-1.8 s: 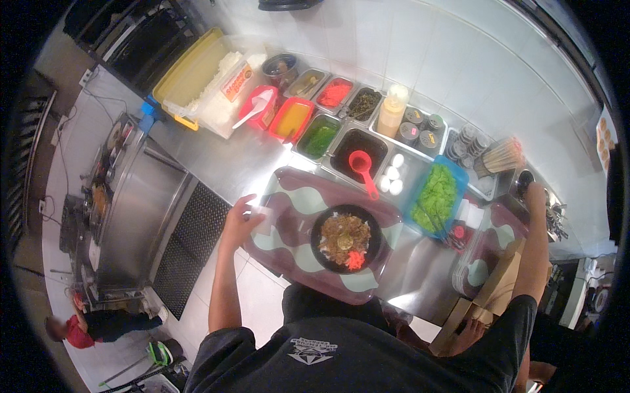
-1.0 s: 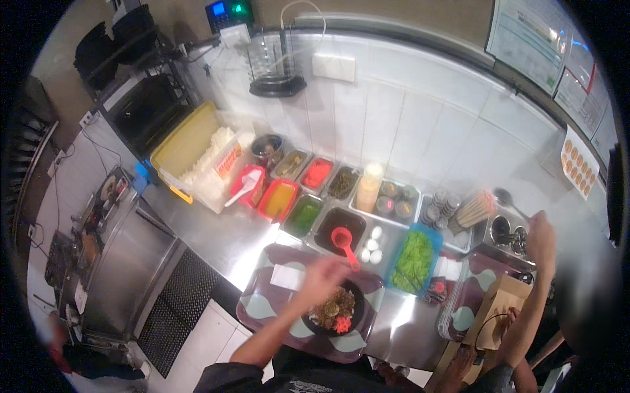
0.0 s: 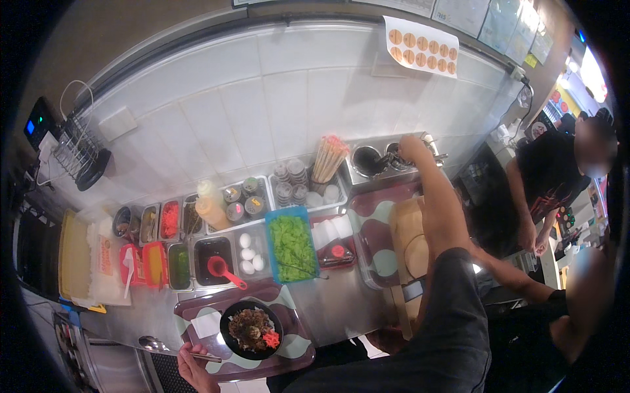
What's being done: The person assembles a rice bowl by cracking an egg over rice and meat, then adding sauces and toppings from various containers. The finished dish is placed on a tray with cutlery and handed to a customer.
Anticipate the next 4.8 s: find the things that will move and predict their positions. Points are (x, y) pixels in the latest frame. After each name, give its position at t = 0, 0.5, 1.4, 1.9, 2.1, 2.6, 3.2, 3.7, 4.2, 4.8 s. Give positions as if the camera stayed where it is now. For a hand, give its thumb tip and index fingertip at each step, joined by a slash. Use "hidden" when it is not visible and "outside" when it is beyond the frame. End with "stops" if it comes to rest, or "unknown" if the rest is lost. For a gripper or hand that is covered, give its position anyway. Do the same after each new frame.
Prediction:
maroon patterned serving tray: (243, 331) (243, 331) (243, 331) (243, 331) (243, 331) (242, 336) (249, 328) (251, 326) (275, 367) outside
black bowl of rice and meat: (251, 329) (251, 329) (251, 329) (251, 329) (251, 329) (252, 331) (263, 324) (264, 325) (290, 376) outside
white paper napkin: (207, 323) (207, 323) (207, 323) (207, 323) (207, 323) (207, 328) (215, 322) (213, 325) (235, 365) outside
metal spoon: (175, 350) (178, 355) (214, 342) (215, 329) (215, 330) (218, 336) (227, 331) (221, 331) (237, 365) outside
metal fork: hidden (414, 152) (230, 346) (223, 329) (226, 326) (227, 334) (236, 330) (230, 332) (247, 367) outside
left hand: (180, 350)/(187, 343) (184, 355)/(192, 350) (219, 350)/(219, 345) (222, 343)/(218, 339) (223, 342)/(217, 337) (194, 344)/(191, 341) (193, 329)/(188, 323) (181, 330)/(184, 329) (183, 335)/(178, 326) (241, 375)/(240, 368)
right hand: (396, 153)/(402, 148) (413, 143)/(414, 142) (235, 357)/(231, 349) (227, 343)/(223, 327) (229, 342)/(227, 326) (281, 371)/(284, 368) (276, 361)/(279, 353) (267, 361)/(268, 353) outside/(280, 386) outside

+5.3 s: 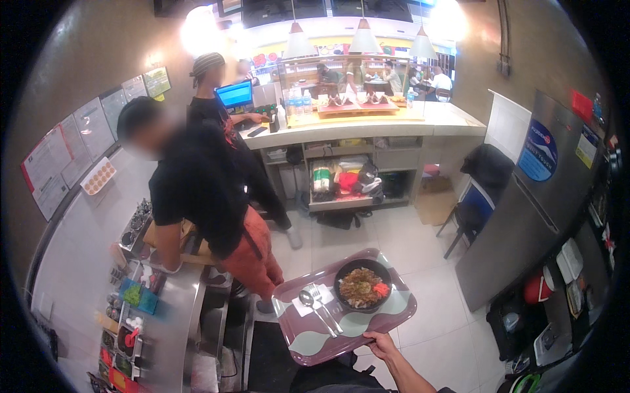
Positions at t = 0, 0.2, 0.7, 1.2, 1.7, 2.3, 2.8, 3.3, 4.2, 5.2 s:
maroon patterned serving tray: (344, 306) (360, 288) (395, 232) (406, 203) (414, 180) (411, 163) (427, 160) (447, 154) (460, 131) (454, 114)
black bowl of rice and meat: (362, 285) (381, 268) (415, 217) (423, 185) (423, 158) (415, 144) (434, 144) (453, 136) (458, 116) (446, 106)
white paper napkin: (312, 299) (331, 278) (373, 220) (390, 194) (397, 172) (392, 156) (411, 148) (433, 149) (456, 135) (463, 116)
metal spoon: (317, 312) (335, 288) (377, 226) (397, 200) (408, 177) (402, 152) (422, 145) (439, 152) (462, 135) (465, 113)
metal fork: (326, 309) (344, 286) (384, 224) (402, 196) (411, 172) (405, 149) (425, 144) (442, 148) (461, 130) (461, 111)
left hand: (256, 376)/(255, 377) (269, 364)/(268, 366) (305, 235)/(308, 239) (448, 218)/(438, 217) (518, 70)/(497, 97) (382, 106)/(381, 114) (401, 139)/(398, 150) (433, 134)/(432, 144) (440, 122)/(443, 130) (433, 115)/(431, 115)
right hand: (365, 334)/(365, 328) (380, 317)/(380, 310) (412, 260)/(413, 256) (431, 222)/(430, 218) (440, 188)/(439, 189) (438, 174)/(433, 172) (453, 170)/(450, 168) (471, 158)/(469, 156) (485, 130)/(479, 132) (476, 120)/(476, 122)

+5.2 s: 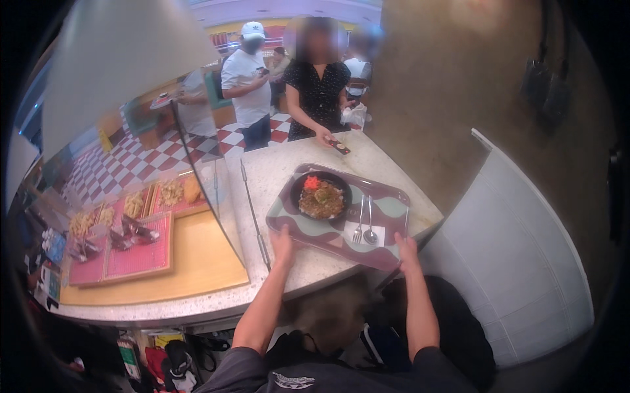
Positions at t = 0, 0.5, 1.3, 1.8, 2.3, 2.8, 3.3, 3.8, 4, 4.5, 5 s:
maroon patterned serving tray: (340, 216) (319, 202) (314, 183) (312, 182) (314, 182) (311, 166) stops
black bowl of rice and meat: (321, 197) (296, 191) (294, 175) (292, 175) (294, 174) (297, 164) stops
white paper napkin: (364, 234) (343, 206) (336, 186) (335, 184) (336, 185) (336, 175) (336, 175) (336, 175) (336, 175) (336, 175) hidden
metal spoon: (370, 222) (343, 193) (335, 175) (334, 174) (337, 178) (337, 172) hidden hidden hidden hidden hidden
metal fork: (359, 220) (334, 195) (327, 177) (326, 176) (329, 179) (330, 174) hidden hidden hidden hidden hidden
black order pager with round sticker: (340, 146) (340, 146) (368, 137) (378, 146) (402, 187) (369, 296) (260, 373) outside outside (104, 392) (76, 367)
left hand: (285, 226)/(281, 222) (272, 230)/(267, 223) (273, 213)/(268, 211) (271, 213)/(262, 210) (281, 219)/(262, 211) (301, 338)/(304, 330) outside/(272, 388) outside outside (99, 392)/(102, 391) unknown
right hand: (396, 232)/(394, 229) (367, 198)/(371, 193) (384, 157)/(383, 159) (394, 166)/(393, 167) (418, 199)/(415, 199) (364, 276)/(360, 272) (278, 340)/(260, 347) outside outside outside outside

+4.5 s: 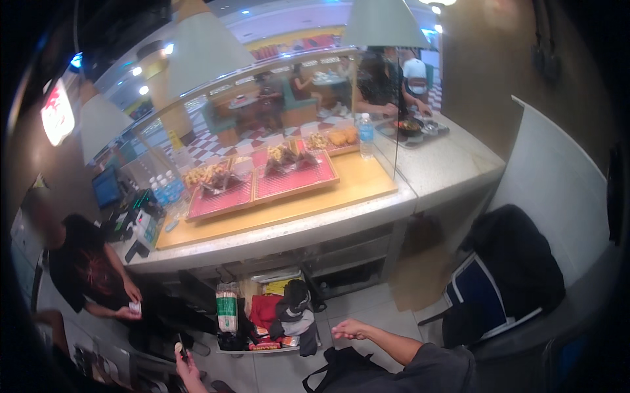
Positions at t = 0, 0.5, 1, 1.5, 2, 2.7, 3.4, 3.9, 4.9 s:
black order pager with round sticker: (181, 349) (142, 327) (132, 300) (132, 300) (132, 300) hidden hidden hidden hidden
purple banknote: (135, 309) (135, 309) (136, 323) (146, 343) (293, 361) outside outside hidden outside
left hand: (174, 348)/(179, 347) (137, 330)/(142, 328) (135, 318)/(139, 316) (147, 327)/(151, 325) (287, 339)/(293, 349) outside/(291, 388) outside unknown
right hand: (332, 329)/(332, 333) (373, 351)/(371, 363) (352, 380)/(350, 386) (365, 380)/(365, 384) (299, 358)/(300, 351) (315, 389)/(308, 385) outside unknown

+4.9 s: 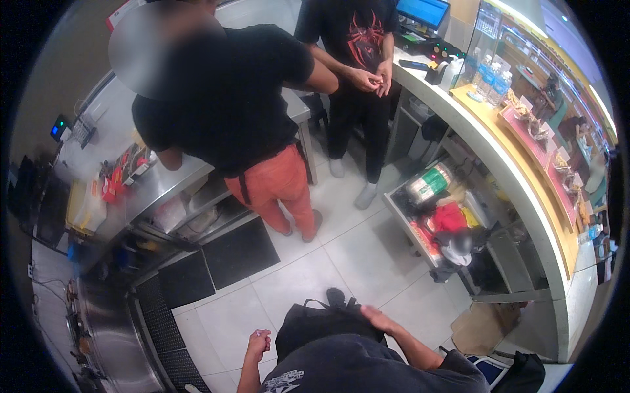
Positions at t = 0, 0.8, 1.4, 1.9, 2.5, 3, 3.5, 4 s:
left hand: (267, 331)/(269, 333) (281, 239)/(283, 235) (294, 178)/(290, 162) (293, 184)/(282, 167) (289, 177)/(284, 178) (296, 218)/(281, 206) (303, 279)/(298, 274) (302, 266)/(299, 262)
right hand: (362, 307)/(358, 310) (342, 269)/(356, 272) (359, 243)/(373, 245) (387, 224)/(391, 231) unknown

